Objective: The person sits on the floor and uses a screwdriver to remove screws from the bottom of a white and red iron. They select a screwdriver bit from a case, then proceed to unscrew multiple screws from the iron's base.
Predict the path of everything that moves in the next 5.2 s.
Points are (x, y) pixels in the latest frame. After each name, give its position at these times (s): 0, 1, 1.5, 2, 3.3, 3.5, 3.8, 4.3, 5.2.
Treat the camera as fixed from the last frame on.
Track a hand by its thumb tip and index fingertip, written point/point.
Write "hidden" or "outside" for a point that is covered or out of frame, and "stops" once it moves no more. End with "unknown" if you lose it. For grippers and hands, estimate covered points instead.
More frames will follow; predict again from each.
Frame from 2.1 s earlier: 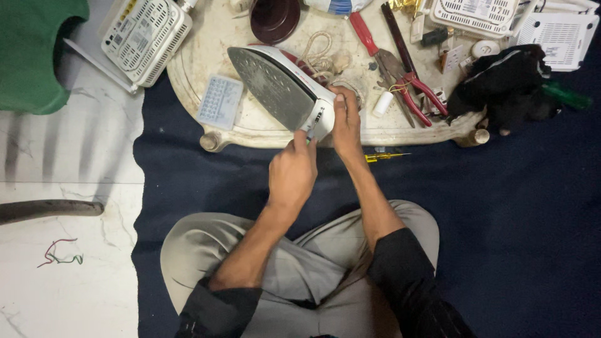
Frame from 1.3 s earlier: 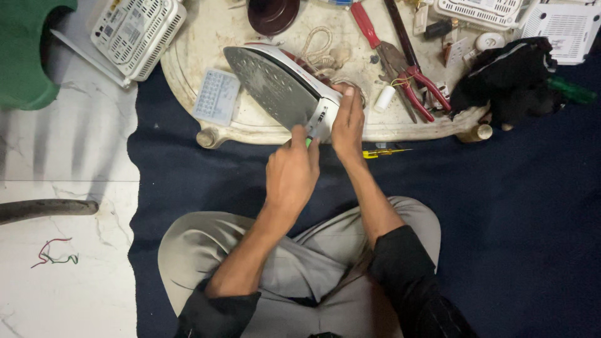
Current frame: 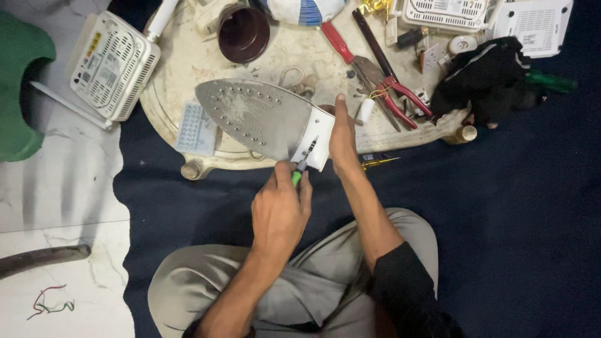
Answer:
white and red clothes iron: (268, 120) (270, 122) (261, 120) (265, 120) (298, 96) (296, 97) (289, 108) (287, 115) (285, 116)
green-handled screwdriver: (300, 167) (310, 173) (309, 173) (307, 175) (350, 186) (340, 192) (328, 182) (328, 177) (322, 174)
left hand: (307, 177)/(291, 169) (316, 182)/(301, 170) (315, 180)/(301, 168) (312, 177)/(302, 169) (343, 211)/(342, 187) (324, 218)/(345, 187) (310, 212)/(333, 180) (311, 211)/(326, 180) (306, 210)/(323, 175)
right hand: (342, 98)/(314, 112) (345, 99)/(320, 111) (321, 110)/(312, 108) (331, 114)/(318, 117) (407, 141)/(383, 113) (400, 141)/(383, 112) (379, 131)/(368, 109) (373, 132)/(365, 111) (370, 131)/(363, 112)

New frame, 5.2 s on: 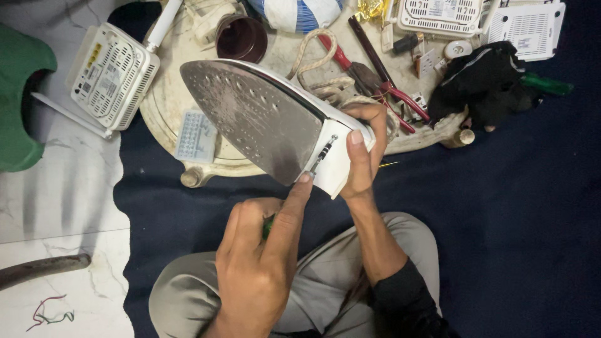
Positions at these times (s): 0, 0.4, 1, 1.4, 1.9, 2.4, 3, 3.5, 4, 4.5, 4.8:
white and red clothes iron: (272, 122) (278, 120) (280, 111) (281, 111) (282, 116) (286, 115) (286, 117) (286, 117) stops
green-handled screwdriver: (305, 177) (304, 183) (301, 189) (303, 192) (310, 191) (301, 191) (301, 190) (303, 190) (300, 189) (301, 190) (315, 193)
left hand: (291, 213)/(305, 179) (300, 203)/(295, 176) (304, 202)/(287, 191) (305, 208)/(291, 198) (309, 208)/(300, 185) (299, 206)/(289, 193) (302, 204)/(293, 189) (304, 204)/(292, 190) (302, 204)/(293, 186) (301, 203)/(288, 189) (310, 205)/(301, 190)
right hand: (355, 135)/(350, 116) (355, 137)/(352, 116) (362, 139)/(361, 113) (363, 144)/(363, 118) (372, 142)/(367, 116) (377, 146)/(372, 117) (380, 143)/(372, 123) (382, 144)/(373, 123) (378, 143)/(370, 125) stops

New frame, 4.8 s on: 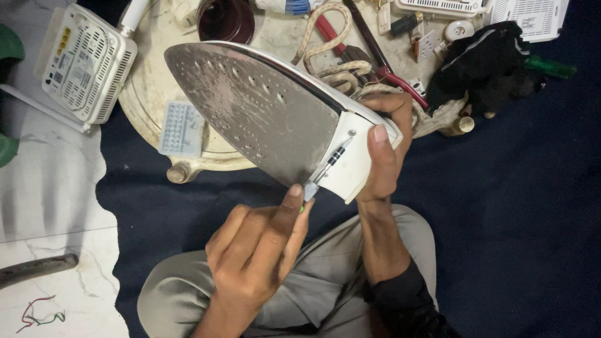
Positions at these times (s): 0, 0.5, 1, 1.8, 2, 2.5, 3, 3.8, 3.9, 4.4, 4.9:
white and red clothes iron: (275, 111) (274, 112) (274, 112) (270, 113) (271, 112) (272, 114) (274, 109) (275, 100) (274, 100) (278, 92) (284, 91)
green-handled screwdriver: (309, 192) (306, 188) (303, 182) (294, 181) (298, 178) (302, 172) (301, 164) (297, 153) (298, 152) (298, 147) (304, 144)
left hand: (304, 204)/(294, 189) (301, 199)/(295, 179) (304, 199)/(288, 174) (289, 193)/(287, 189) (290, 187)/(297, 196) (298, 185)/(300, 194) (305, 176)/(294, 174) (301, 161)/(292, 157) (302, 161)/(292, 155) (306, 155)/(295, 151) (306, 153)/(297, 139)
right hand: (378, 131)/(369, 109) (373, 132)/(367, 110) (363, 127)/(361, 107) (356, 127)/(356, 107) (357, 127)/(355, 107) (348, 118)/(346, 109) (344, 107)/(340, 110) (341, 105)/(332, 102) (342, 103)/(332, 103) (346, 102)/(332, 101) (346, 100)/(330, 105)

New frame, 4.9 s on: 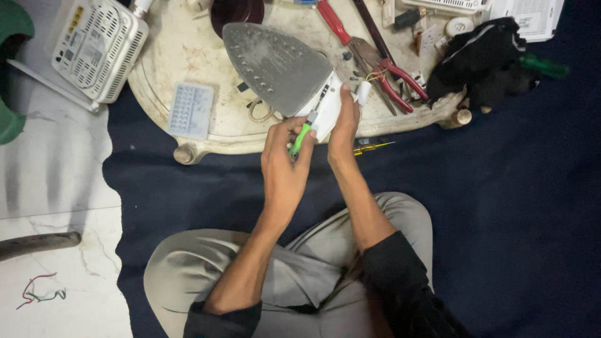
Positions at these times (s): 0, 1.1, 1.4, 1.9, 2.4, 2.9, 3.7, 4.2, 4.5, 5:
white and red clothes iron: (286, 75) (274, 72) (275, 74) (272, 73) (274, 74) (274, 78) (279, 79) (277, 81) (274, 82) (281, 77)
green-handled screwdriver: (308, 123) (294, 142) (289, 152) (289, 160) (288, 164) (286, 162) (300, 163) stops
yellow tester screwdriver: (370, 147) (370, 147) (370, 147) (370, 147) (370, 147) (370, 147) (370, 147) (370, 147) (366, 151) (320, 160)
left hand: (309, 133)/(301, 118) (301, 145)/(295, 133) (301, 148)/(297, 133) (307, 150)/(304, 136) (297, 145)/(294, 137) (286, 148)/(275, 145) (321, 160)/(318, 150) (347, 172)/(362, 156) (338, 171)/(341, 162) (306, 163)/(305, 152)
right hand: (348, 87)/(331, 91) (338, 80)/(342, 75) (336, 81)/(331, 76) (336, 81)/(329, 78) (338, 81)/(326, 83) (341, 83)/(331, 81) (345, 79)/(330, 82) (344, 82)/(332, 87) (340, 84)/(327, 93) (334, 88)/(324, 82)

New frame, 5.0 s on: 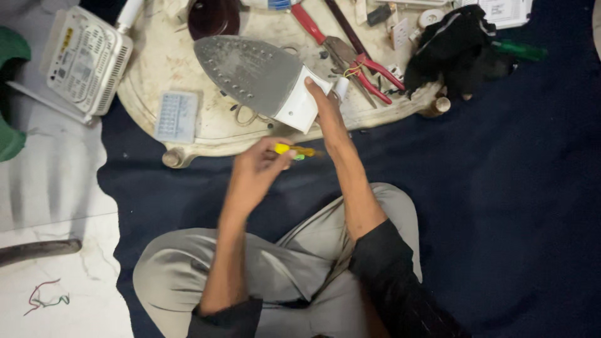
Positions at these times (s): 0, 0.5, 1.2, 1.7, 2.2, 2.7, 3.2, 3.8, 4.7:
white and red clothes iron: (263, 80) (244, 116) (247, 109) (246, 107) (245, 108) (246, 109) (244, 108) (243, 109) (239, 116)
yellow tester screwdriver: (300, 150) (256, 120) (265, 127) (268, 125) (266, 125) (264, 126) (267, 127) (266, 130) (267, 134)
left hand: (290, 156)/(289, 146) (241, 129)/(240, 118) (256, 147)/(250, 131) (259, 149)/(254, 129) (257, 147)/(251, 129) (255, 147)/(249, 130) (262, 148)/(255, 130) (267, 145)/(250, 137) (272, 144)/(259, 154)
right hand: (312, 86)/(305, 82) (292, 93)/(294, 94) (314, 82)/(296, 85) (314, 82)/(297, 99) (313, 82)/(297, 97) (314, 82)/(297, 99) (312, 84)/(294, 91) (311, 86)/(295, 100) (301, 91)/(291, 100)

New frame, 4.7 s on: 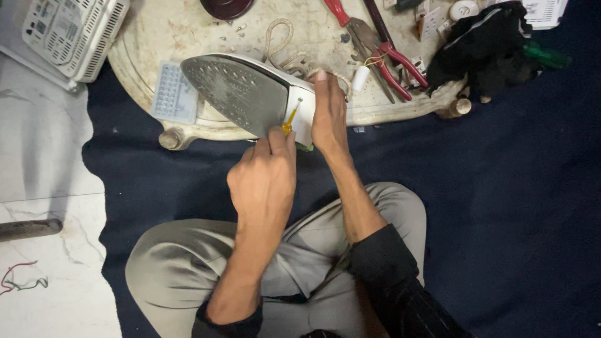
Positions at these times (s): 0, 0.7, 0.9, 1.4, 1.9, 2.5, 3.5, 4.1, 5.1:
white and red clothes iron: (252, 97) (250, 94) (250, 94) (250, 92) (251, 90) (248, 87) (249, 87) (246, 85) (249, 82)
yellow tester screwdriver: (288, 124) (288, 124) (287, 124) (283, 136) (288, 124) (287, 126) (289, 122) (287, 125) (286, 120)
left hand: (292, 136)/(277, 146) (285, 130)/(282, 144) (279, 131)/(286, 142) (291, 136)/(275, 141) (290, 136)/(282, 129) (286, 129)/(284, 126) (286, 137)/(283, 129) (281, 127)/(294, 134) (288, 120)/(286, 122)
right hand: (326, 76)/(310, 84) (322, 86)/(311, 84) (323, 86)/(313, 84) (316, 90)/(311, 83) (308, 91)/(302, 84) (311, 94)/(303, 85) (306, 89)/(299, 82) (307, 89)/(299, 81) (315, 85)/(300, 78)

